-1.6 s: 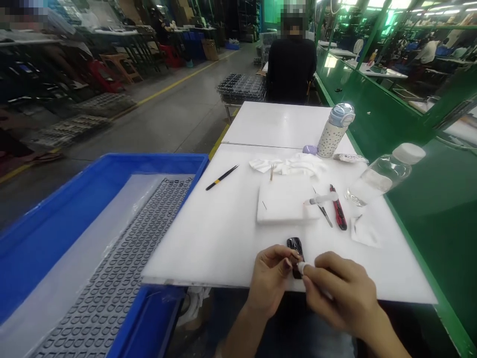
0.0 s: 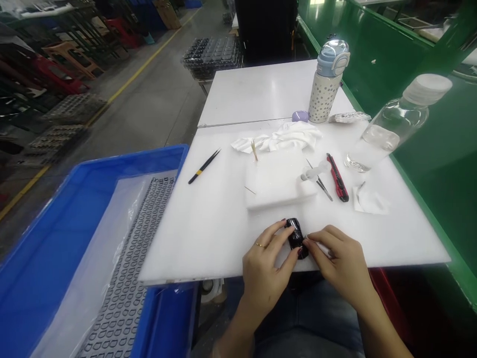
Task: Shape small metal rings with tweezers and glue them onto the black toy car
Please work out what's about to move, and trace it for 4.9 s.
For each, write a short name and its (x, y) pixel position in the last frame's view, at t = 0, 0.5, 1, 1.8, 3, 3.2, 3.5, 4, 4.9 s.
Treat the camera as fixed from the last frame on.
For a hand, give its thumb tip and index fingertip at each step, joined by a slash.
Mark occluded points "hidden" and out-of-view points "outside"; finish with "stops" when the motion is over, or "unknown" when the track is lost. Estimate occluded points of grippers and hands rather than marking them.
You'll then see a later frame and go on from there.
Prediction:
small white wiping cloth: hidden hidden hidden (331, 251) (333, 247) (328, 212) stops
left hand: (292, 244)/(294, 228) (291, 245)/(294, 229) (291, 242)/(293, 228) (294, 254)/(304, 227) (283, 237)/(297, 225) (285, 233)/(295, 222) (286, 232)/(296, 222) (283, 241)/(292, 223) (279, 240)/(290, 230)
right hand: (308, 239)/(305, 243) (309, 240)/(307, 244) (310, 241)/(307, 244) (318, 242)/(314, 243) (327, 239)/(326, 239) (326, 228)/(329, 223) (309, 238)/(308, 233) (307, 247)/(311, 220) (306, 245)/(307, 223)

